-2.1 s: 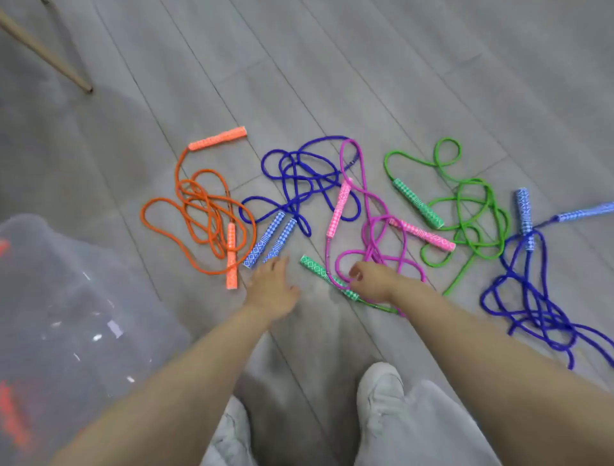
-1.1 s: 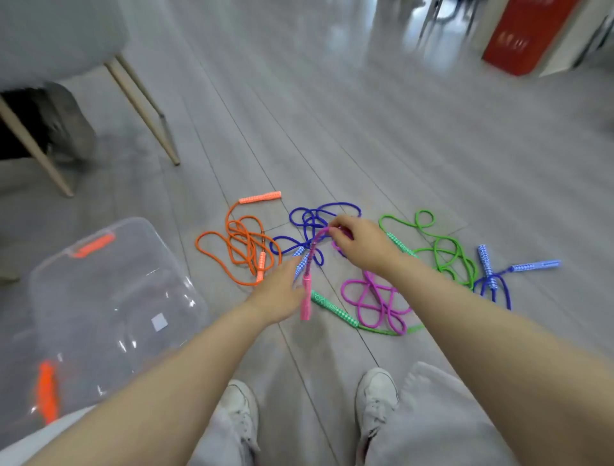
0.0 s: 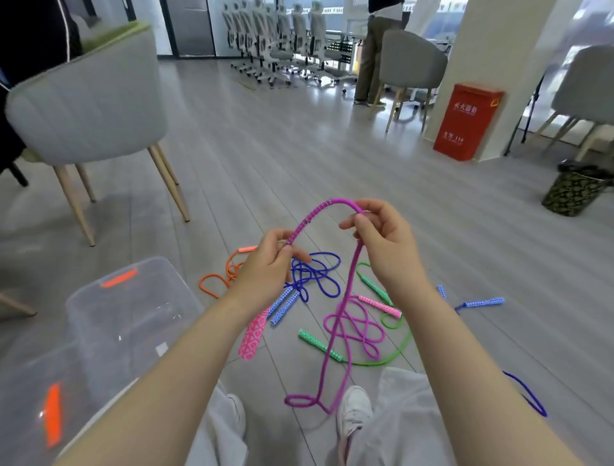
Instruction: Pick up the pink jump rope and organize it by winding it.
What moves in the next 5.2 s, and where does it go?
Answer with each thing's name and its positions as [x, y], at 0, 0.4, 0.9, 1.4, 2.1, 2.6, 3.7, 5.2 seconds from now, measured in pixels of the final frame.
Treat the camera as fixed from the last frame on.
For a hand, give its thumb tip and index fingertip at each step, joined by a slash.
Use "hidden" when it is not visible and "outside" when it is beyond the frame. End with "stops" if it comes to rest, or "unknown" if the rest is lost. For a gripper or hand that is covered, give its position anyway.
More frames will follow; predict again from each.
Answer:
pink jump rope: [343, 300] [315, 287] [321, 299] [292, 280] [306, 298] [312, 291] [259, 278] [282, 271]
left hand: [288, 245]/[299, 236] [306, 247]/[318, 266] [319, 264]/[335, 275] [275, 231]/[291, 236] [260, 243]/[273, 249] [305, 269]/[322, 271] [251, 237]/[258, 245] [276, 257]/[289, 272]
right hand: [357, 217]/[352, 208] [344, 221]/[339, 223] [345, 222]/[338, 225] [314, 262]/[300, 305] [336, 256]/[331, 266] [323, 260]/[317, 268] [320, 283]/[315, 270] [319, 263]/[313, 264]

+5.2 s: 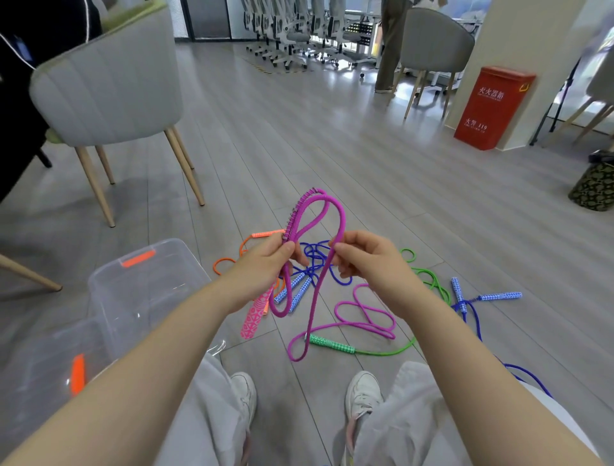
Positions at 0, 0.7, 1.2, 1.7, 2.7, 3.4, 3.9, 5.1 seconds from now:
pink jump rope: [297, 255] [305, 259] [244, 255] [303, 261] [289, 250] [289, 252] [304, 257] [296, 254]
left hand: [292, 240]/[305, 255] [307, 242]/[319, 248] [237, 221]/[250, 227] [307, 245]/[317, 252] [288, 245]/[289, 254] [287, 212]/[303, 247] [313, 246]/[318, 252] [304, 241]/[313, 238]
right hand: [336, 248]/[330, 248] [322, 266]/[312, 258] [364, 279]/[367, 288] [321, 265]/[315, 266] [358, 258]/[365, 262] [330, 254]/[329, 255] [312, 268]/[317, 274] [342, 249]/[339, 249]

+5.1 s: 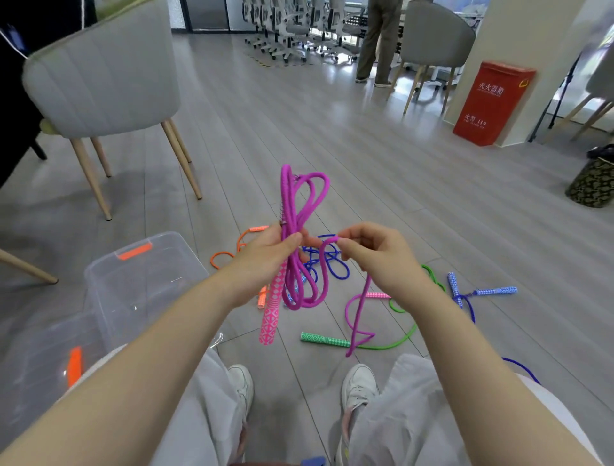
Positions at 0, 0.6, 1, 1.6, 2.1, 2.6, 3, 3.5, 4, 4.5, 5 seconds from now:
pink jump rope: [293, 245] [310, 263] [281, 241] [279, 241] [302, 248] [297, 247] [248, 225] [252, 231] [305, 262] [308, 260] [257, 220]
left hand: [300, 232]/[310, 230] [318, 255]/[323, 264] [289, 233]/[291, 237] [286, 227]/[289, 236] [306, 233]/[315, 235] [303, 232]/[311, 235] [243, 205]/[249, 209] [254, 216]/[261, 220] [314, 249]/[326, 249] [317, 249]/[325, 253] [261, 210]/[267, 210]
right hand: [338, 240]/[335, 240] [324, 256]/[324, 257] [344, 253]/[351, 256] [349, 237]/[345, 239] [327, 252]/[316, 254] [309, 262]/[316, 264] [356, 253]/[357, 261] [359, 241]/[354, 245] [323, 252]/[331, 248] [322, 249]/[336, 250] [364, 249]/[365, 254]

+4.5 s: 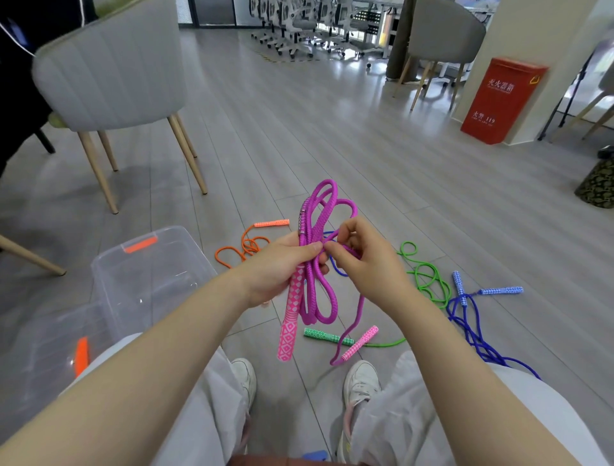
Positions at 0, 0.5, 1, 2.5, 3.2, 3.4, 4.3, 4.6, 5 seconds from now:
pink jump rope: [313, 255] [263, 214] [287, 237] [322, 259] [287, 227] [270, 215] [284, 239] [312, 255] [314, 266]
left hand: [322, 244]/[330, 248] [267, 203]/[272, 203] [295, 229]/[298, 225] [332, 252]/[346, 240] [289, 210]/[297, 220] [266, 195]/[275, 204] [289, 219]/[294, 217] [319, 239]/[329, 234] [314, 276]/[335, 255]
right hand: [328, 244]/[342, 245] [370, 244]/[371, 249] [350, 229]/[337, 224] [325, 250]/[340, 246] [343, 253]/[337, 260] [355, 261]/[343, 269] [343, 254]/[328, 259] [327, 258]/[316, 256] [320, 261]/[321, 259]

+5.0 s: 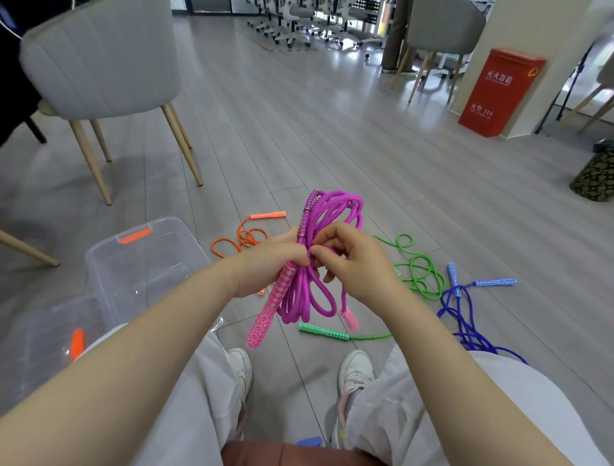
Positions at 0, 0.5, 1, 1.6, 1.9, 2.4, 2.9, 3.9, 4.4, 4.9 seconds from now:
pink jump rope: [309, 255] [294, 248] [328, 308] [308, 281] [290, 259] [294, 267] [299, 312] [306, 260] [315, 256] [324, 255]
left hand: [309, 265]/[330, 245] [306, 244]/[312, 234] [338, 316]/[351, 308] [309, 286]/[304, 277] [295, 260]/[290, 259] [296, 288]/[296, 271] [299, 324]/[297, 307] [303, 271]/[309, 260] [309, 267]/[319, 250] [325, 257]/[334, 243]
right hand: [314, 250]/[316, 247] [327, 244]/[332, 247] [330, 274]/[348, 285] [311, 247]/[328, 260] [299, 265]/[301, 284] [306, 284]/[319, 298] [305, 292]/[325, 291] [294, 281]/[306, 260] [302, 286]/[319, 264] [322, 283]/[323, 281]

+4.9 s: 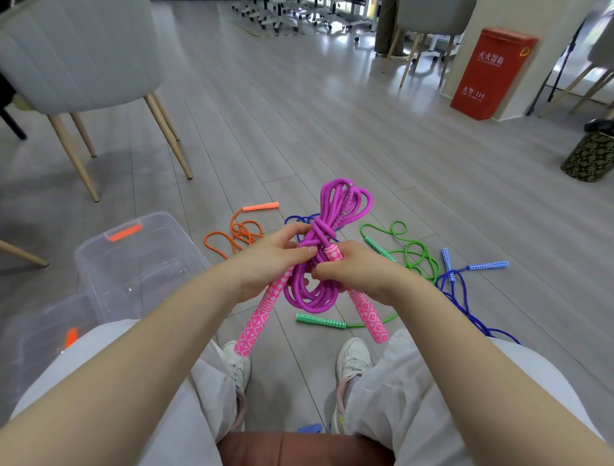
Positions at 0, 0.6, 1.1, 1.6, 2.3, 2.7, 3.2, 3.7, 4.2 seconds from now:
pink jump rope: [317, 245] [313, 246] [312, 229] [281, 211] [280, 209] [276, 204] [282, 205] stops
left hand: [317, 248]/[326, 233] [308, 263]/[326, 246] [313, 228]/[314, 234] [285, 215]/[289, 216] [289, 204]/[290, 216] [278, 194]/[281, 211] [287, 195]/[312, 207] [280, 190]/[304, 207] [301, 228]/[301, 211]
right hand: [316, 274]/[316, 272] [320, 277]/[314, 273] [312, 258]/[316, 264] [345, 241]/[341, 237] [297, 247]/[297, 232] [306, 242]/[288, 240] [313, 228]/[302, 223] [306, 230]/[302, 219] [309, 244]/[321, 252]

